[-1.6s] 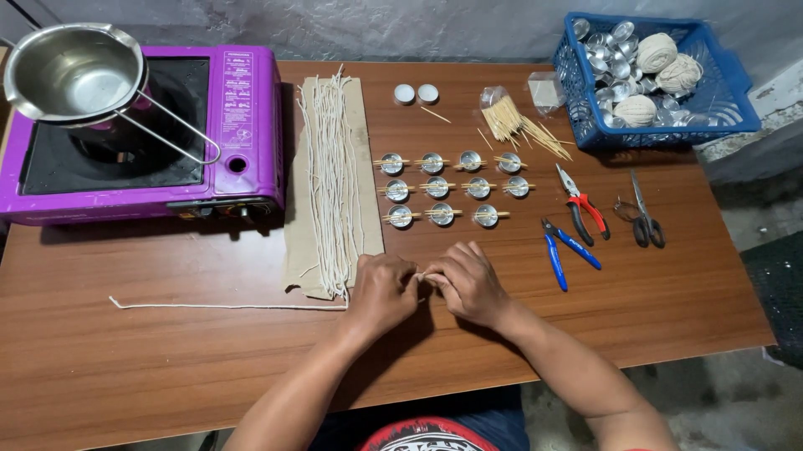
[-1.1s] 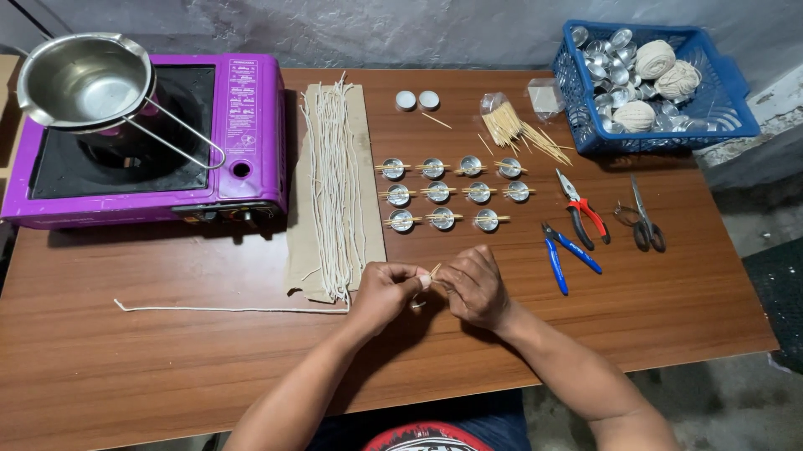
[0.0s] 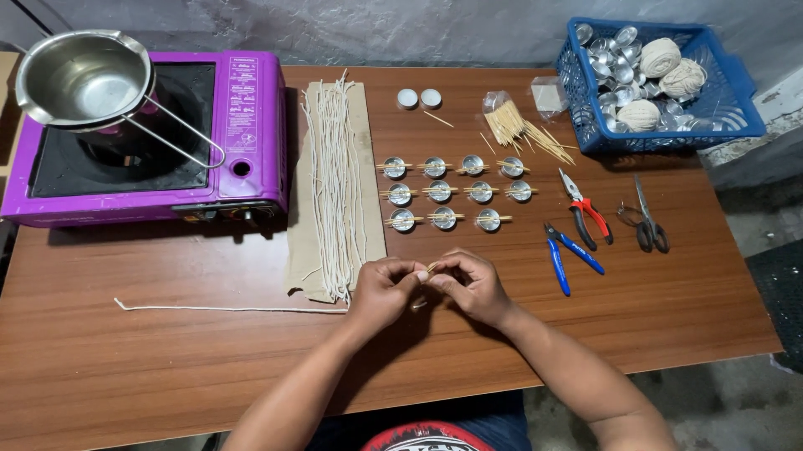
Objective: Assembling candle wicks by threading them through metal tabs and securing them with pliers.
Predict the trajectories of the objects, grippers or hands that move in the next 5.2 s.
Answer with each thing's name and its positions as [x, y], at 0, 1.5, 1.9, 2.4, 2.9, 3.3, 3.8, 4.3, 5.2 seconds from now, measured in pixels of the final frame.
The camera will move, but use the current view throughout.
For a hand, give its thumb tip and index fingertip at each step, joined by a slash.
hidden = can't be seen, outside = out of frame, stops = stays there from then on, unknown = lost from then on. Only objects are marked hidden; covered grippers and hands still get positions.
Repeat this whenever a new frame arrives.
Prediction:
wooden toothpick wick holder: [429, 268] [429, 281] [428, 284] [427, 294] [435, 274] [434, 273] [434, 268] [437, 281] [438, 271]
left hand: [427, 272]/[428, 268] [418, 289]/[420, 289] [417, 291]/[419, 291] [420, 297]/[424, 302] [420, 283]/[427, 279] [421, 283]/[430, 276] [424, 273]/[429, 267] [426, 285]/[431, 281] [424, 278]/[419, 290]
right hand: [433, 276]/[436, 269] [437, 278]/[433, 278] [434, 281]/[431, 283] [433, 294]/[429, 295] [441, 274]/[440, 274] [441, 272]/[439, 272] [440, 275]/[439, 271] [439, 284]/[437, 280] [447, 274]/[438, 267]

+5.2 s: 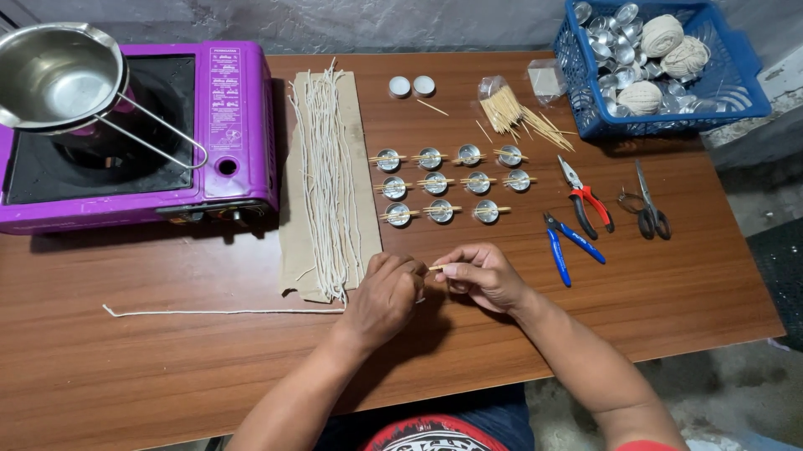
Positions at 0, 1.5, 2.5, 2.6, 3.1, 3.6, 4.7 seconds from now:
wooden toothpick wick holder: [435, 268] [426, 285] [425, 287] [426, 279] [417, 251] [418, 247] [400, 230]
red and black needle-nose pliers: [582, 195] [582, 195] [582, 195] [582, 195] [583, 194] [588, 191] [447, 275]
left hand: [421, 276]/[415, 288] [416, 295]/[404, 284] [411, 291]/[406, 275] [412, 283]/[417, 260] [406, 260]/[410, 258] [411, 260]/[411, 255] [396, 245]/[395, 237]
right hand: [444, 270]/[435, 263] [435, 286]/[428, 285] [437, 287]/[433, 286] [437, 281]/[435, 279] [560, 202]/[581, 202] [579, 201]/[594, 204] [465, 294]/[458, 296]

